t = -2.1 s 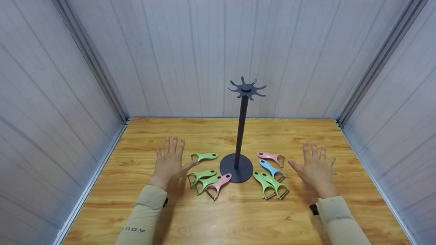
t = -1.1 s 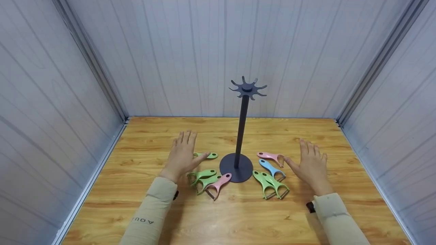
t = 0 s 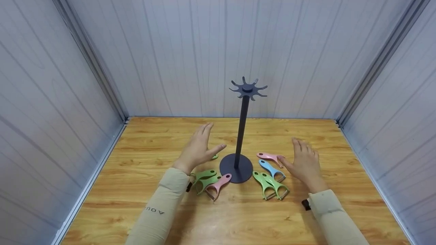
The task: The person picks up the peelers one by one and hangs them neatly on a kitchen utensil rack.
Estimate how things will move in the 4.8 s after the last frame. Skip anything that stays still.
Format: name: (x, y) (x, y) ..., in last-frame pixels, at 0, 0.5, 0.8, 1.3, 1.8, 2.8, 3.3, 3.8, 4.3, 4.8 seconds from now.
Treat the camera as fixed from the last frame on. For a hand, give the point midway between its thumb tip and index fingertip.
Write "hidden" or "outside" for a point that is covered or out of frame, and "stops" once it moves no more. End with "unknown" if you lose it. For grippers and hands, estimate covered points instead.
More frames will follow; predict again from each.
left hand: (217, 132) (224, 132) (227, 130) (235, 129) (242, 128) (244, 129) stops
right hand: (283, 147) (280, 148) (278, 150) (276, 152) (274, 155) (269, 165) (264, 165) stops

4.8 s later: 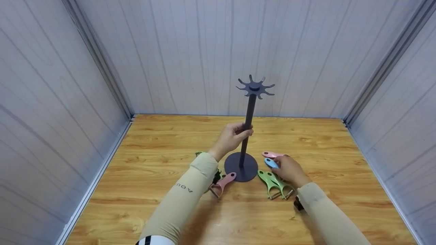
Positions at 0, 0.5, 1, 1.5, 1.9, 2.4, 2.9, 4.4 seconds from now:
blue peeler: (274, 165) (276, 160) (279, 155) (280, 150) (279, 146) (280, 140) (281, 136) (282, 124)
right hand: (269, 166) (272, 159) (274, 155) (275, 148) (274, 144) (275, 139) (276, 135) (276, 123)

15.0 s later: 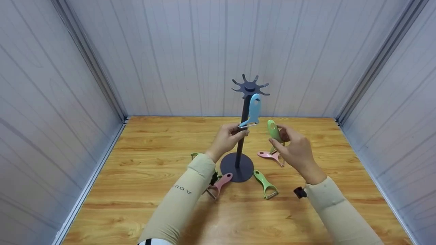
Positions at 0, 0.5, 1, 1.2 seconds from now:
green peeler: (275, 133) (275, 125) (275, 116) (275, 114)
right hand: (270, 132) (271, 125) (271, 117) (271, 114)

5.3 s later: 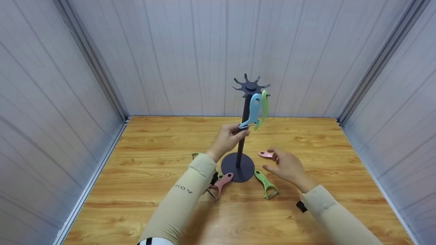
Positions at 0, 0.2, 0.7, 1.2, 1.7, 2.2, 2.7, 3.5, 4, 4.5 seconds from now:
green peeler: (267, 183) (267, 183) (267, 183) (264, 181) (263, 180) (264, 181) (265, 176) (270, 150) (276, 137) (278, 128)
right hand: (263, 158) (262, 162) (260, 172) (259, 177) (260, 180) (260, 181) (261, 175) (266, 151) (272, 139) (274, 130)

